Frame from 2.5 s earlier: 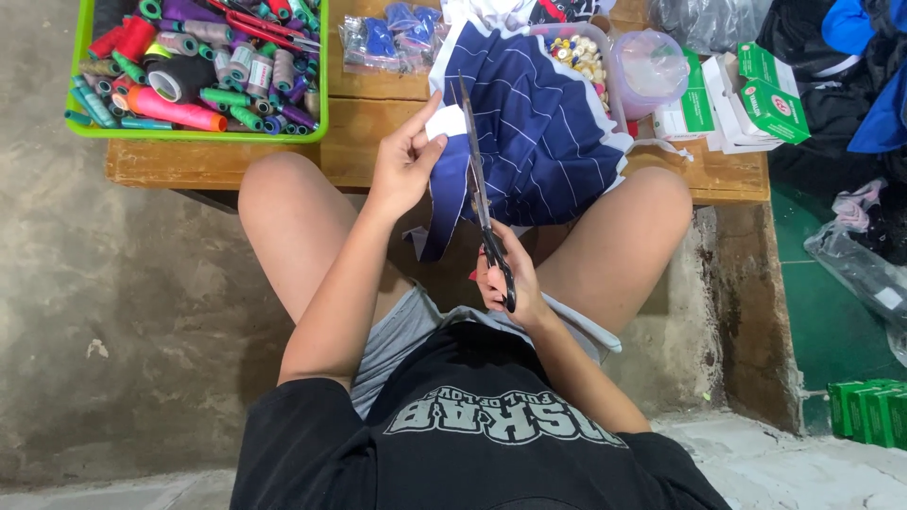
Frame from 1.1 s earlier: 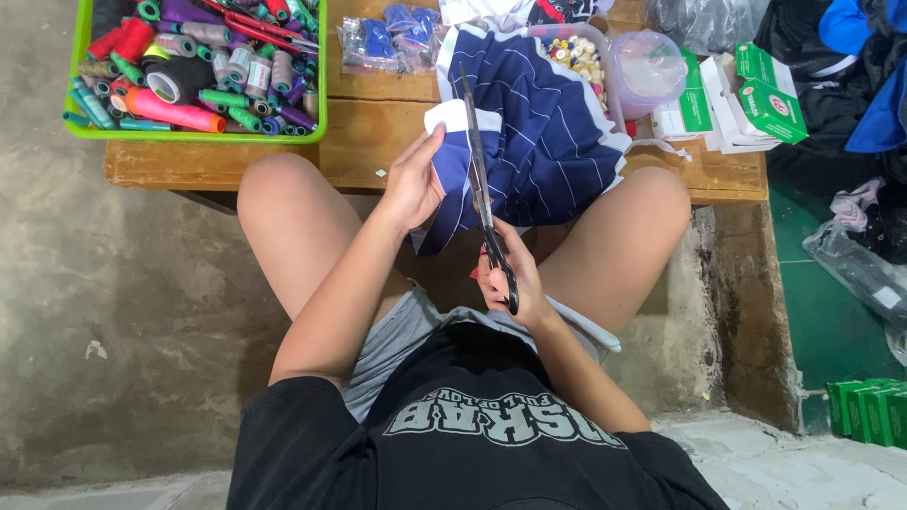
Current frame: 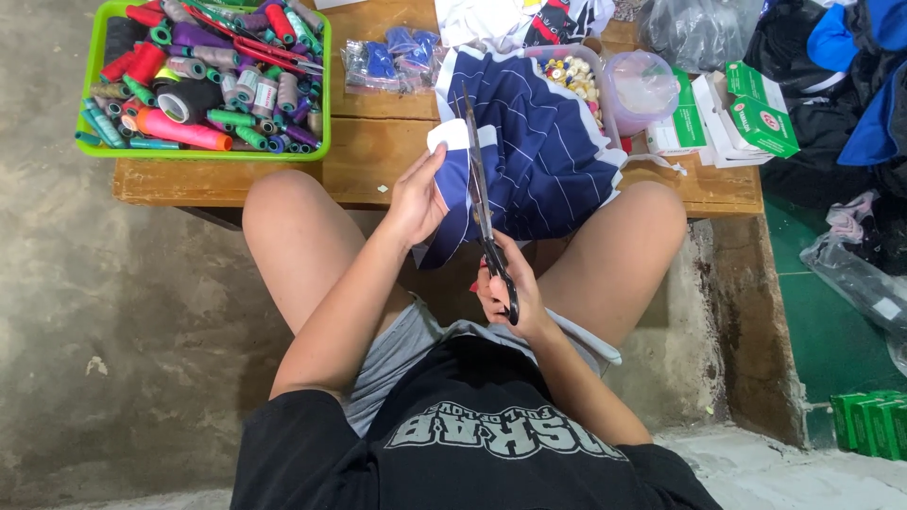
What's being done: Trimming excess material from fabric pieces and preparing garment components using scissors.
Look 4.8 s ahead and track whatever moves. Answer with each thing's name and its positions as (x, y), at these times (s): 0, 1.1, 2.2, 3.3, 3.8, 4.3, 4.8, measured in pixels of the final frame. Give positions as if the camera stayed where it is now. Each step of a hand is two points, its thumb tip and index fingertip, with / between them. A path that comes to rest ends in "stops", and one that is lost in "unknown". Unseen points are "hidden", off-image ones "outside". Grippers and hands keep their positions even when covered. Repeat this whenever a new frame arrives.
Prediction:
large black tailor scissors: (483, 215) (481, 219) (479, 219) (482, 209) (477, 187) (467, 160) (447, 177)
navy pinstriped fabric panel: (536, 142) (535, 147) (534, 146) (537, 148) (532, 148) (547, 160) (547, 160)
navy fabric strip with white edges: (452, 195) (452, 196) (450, 196) (456, 200) (453, 200) (425, 205) (413, 192)
left hand: (443, 148)/(453, 151) (444, 151)/(456, 149) (444, 152)/(456, 149) (455, 156)/(471, 154) (452, 152)/(463, 153) (422, 130)/(419, 133) (400, 130)/(375, 100)
right hand: (492, 280)/(483, 235) (489, 278)/(480, 236) (488, 273)/(479, 237) (487, 263)/(481, 226) (480, 234)/(477, 208) (466, 202)/(472, 178) (450, 211)/(457, 185)

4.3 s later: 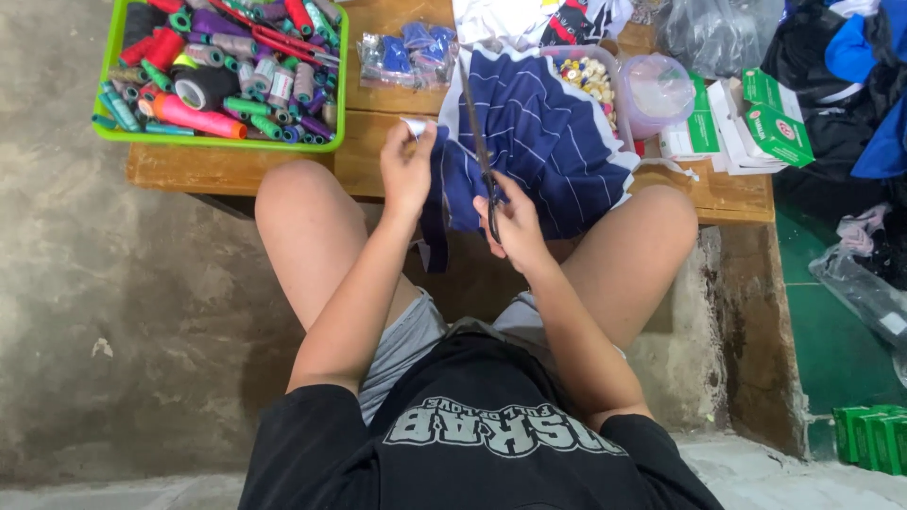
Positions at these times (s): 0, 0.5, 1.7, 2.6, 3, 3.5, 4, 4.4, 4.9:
large black tailor scissors: (482, 156) (460, 173) (478, 140) stops
navy fabric strip with white edges: (435, 201) (424, 188) (438, 216) (549, 84) (546, 79) (540, 89) (551, 80) (530, 74) (535, 82)
left hand: (435, 125)/(431, 129) (413, 125)/(390, 93) (407, 139)/(410, 97) (500, 199)/(514, 188) (495, 184)/(469, 202) (500, 186)/(489, 202) (513, 188)/(475, 218) (503, 164)/(474, 199) (491, 167)/(491, 166)
right hand: (477, 199)/(484, 175) (460, 207)/(467, 182) (454, 318)/(446, 320) (584, 10)/outside (577, 13)/(537, 6) outside/(615, 30) outside/(615, 17) (613, 93)/(630, 102) (640, 127)/(655, 126)

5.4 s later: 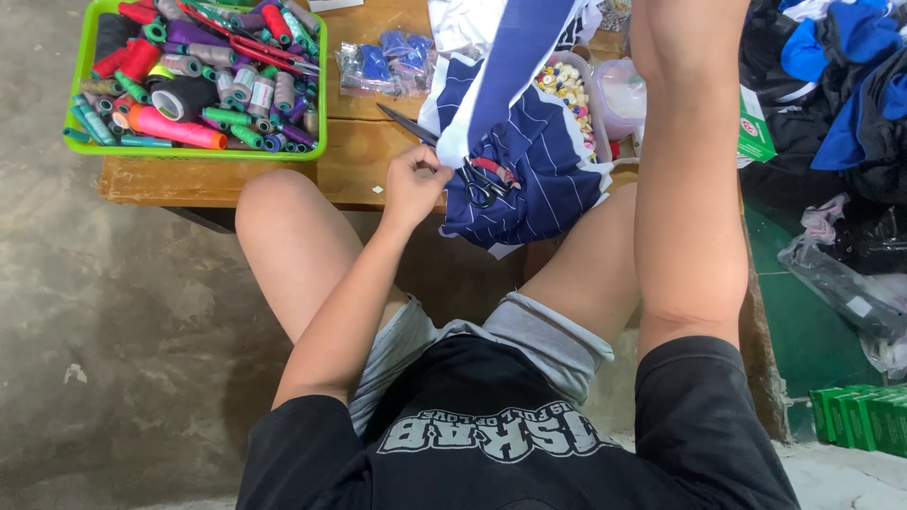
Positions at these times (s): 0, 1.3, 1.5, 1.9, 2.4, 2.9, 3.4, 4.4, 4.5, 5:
navy fabric strip with white edges: (507, 60) (496, 93) (473, 109) (448, 187) (448, 195) (468, 208) (459, 207) hidden hidden hidden
left hand: (447, 171)/(443, 170) (480, 198)/(483, 186) (468, 185)/(474, 184) (413, 127)/(455, 152) (449, 175)/(445, 156) (474, 193)/(472, 173) (446, 166)/(447, 163) (360, 134)/(361, 138) (370, 133)/(369, 137) (448, 198)/(442, 190)

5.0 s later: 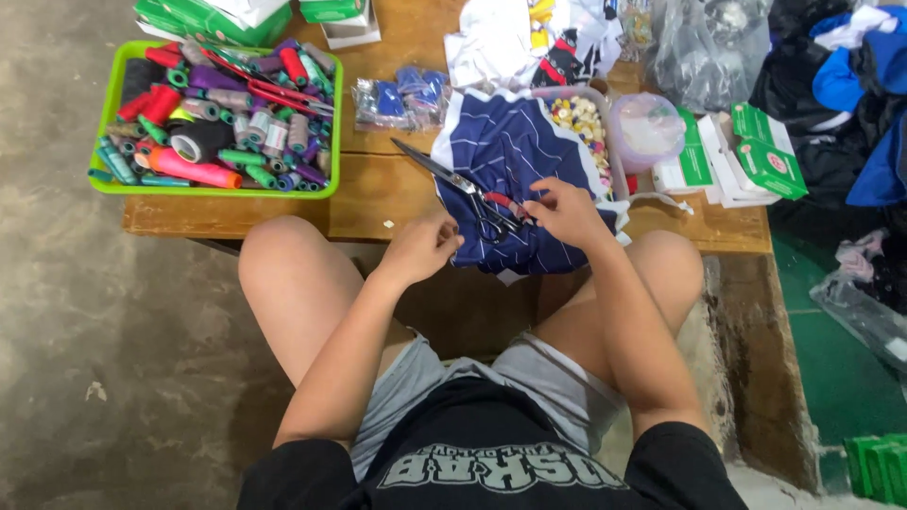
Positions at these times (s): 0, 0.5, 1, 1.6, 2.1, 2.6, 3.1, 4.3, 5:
large black tailor scissors: (465, 187) (469, 195) (456, 193) (473, 195) (535, 181) (479, 172) (465, 162) (616, 144) (653, 141)
navy pinstriped fabric panel: (516, 170) (534, 182) (521, 182) (518, 181) (492, 199) (462, 214) (454, 196) (524, 232) (518, 238)
left hand: (460, 240)/(454, 231) (467, 243)/(460, 235) (480, 237)/(472, 243) (461, 233)/(478, 223) (470, 212)/(483, 206) (435, 205)/(409, 147) (468, 242)/(462, 175) (504, 267)/(515, 272) (485, 226)/(485, 228)
right hand: (523, 203)/(529, 188) (493, 223)/(492, 202) (490, 230)/(477, 190) (496, 211)/(487, 187) (549, 229)/(530, 175) (489, 243)/(488, 198) (477, 225)/(476, 208) (596, 159)/(608, 175) (629, 148)/(640, 169)

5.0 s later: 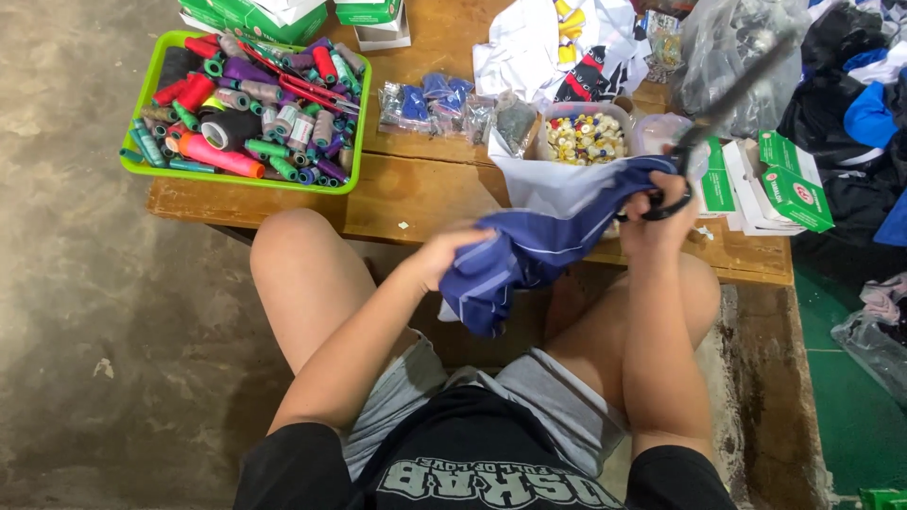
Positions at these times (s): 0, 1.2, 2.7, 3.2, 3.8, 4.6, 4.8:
large black tailor scissors: (686, 144) (542, 175) (451, 175) (621, 264) outside (548, 161) (528, 178)
navy pinstriped fabric panel: (539, 238) (452, 227) (453, 273) (492, 345) (513, 9) (470, 138) (466, 129)
left hand: (502, 232)/(503, 234) (414, 176)/(437, 198) (403, 232)/(442, 266) (442, 386)/(440, 371) outside (446, 135)/(459, 135) (417, 134)/(443, 128)
right hand: (655, 162)/(665, 185) (518, 226)/(533, 192) (469, 297)/(486, 249) (606, 334)/(616, 280) outside (532, 208)/(545, 181) (500, 228)/(516, 198)

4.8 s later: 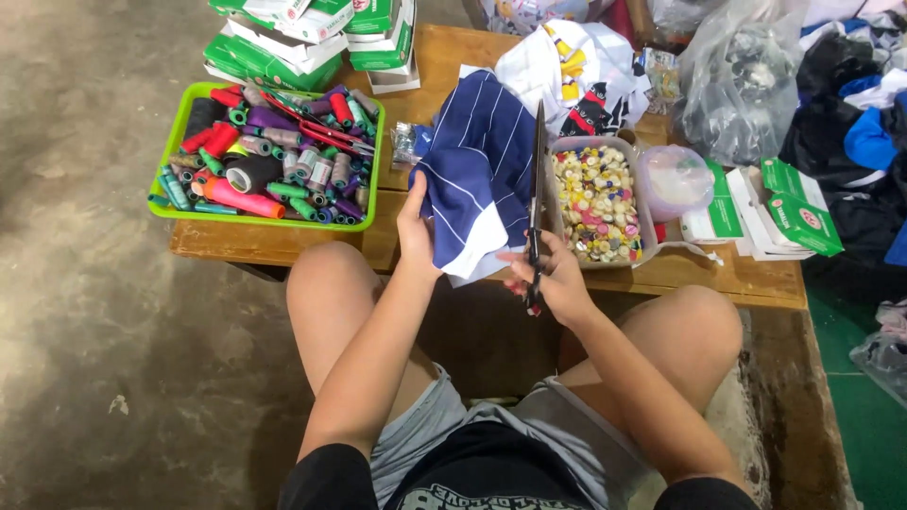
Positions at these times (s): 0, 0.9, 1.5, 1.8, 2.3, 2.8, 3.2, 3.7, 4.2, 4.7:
large black tailor scissors: (536, 213) (566, 209) (586, 207) (559, 187) (616, 193) (733, 164) (734, 163) (702, 166) (661, 177) (672, 177)
navy pinstriped fabric panel: (475, 170) (489, 181) (470, 164) (476, 172) (485, 175) (495, 173) (495, 180) (497, 187) (491, 189) (491, 194)
left hand: (429, 177)/(453, 169) (507, 234)/(522, 218) (430, 186)/(426, 176) (476, 207)/(484, 193) (452, 204)/(448, 199) (472, 209)/(473, 203) (473, 220)/(449, 197) (481, 249)/(495, 224) (485, 255)/(503, 239) (506, 285)/(526, 274)
right hand: (510, 262)/(524, 232) (510, 263)/(530, 250) (524, 232)/(563, 222) (488, 255)/(539, 221) (581, 211)/(622, 195) (657, 203)/(725, 183) (662, 201)/(723, 178) (656, 208)/(705, 177) (636, 221)/(670, 200) (641, 213)/(676, 199)

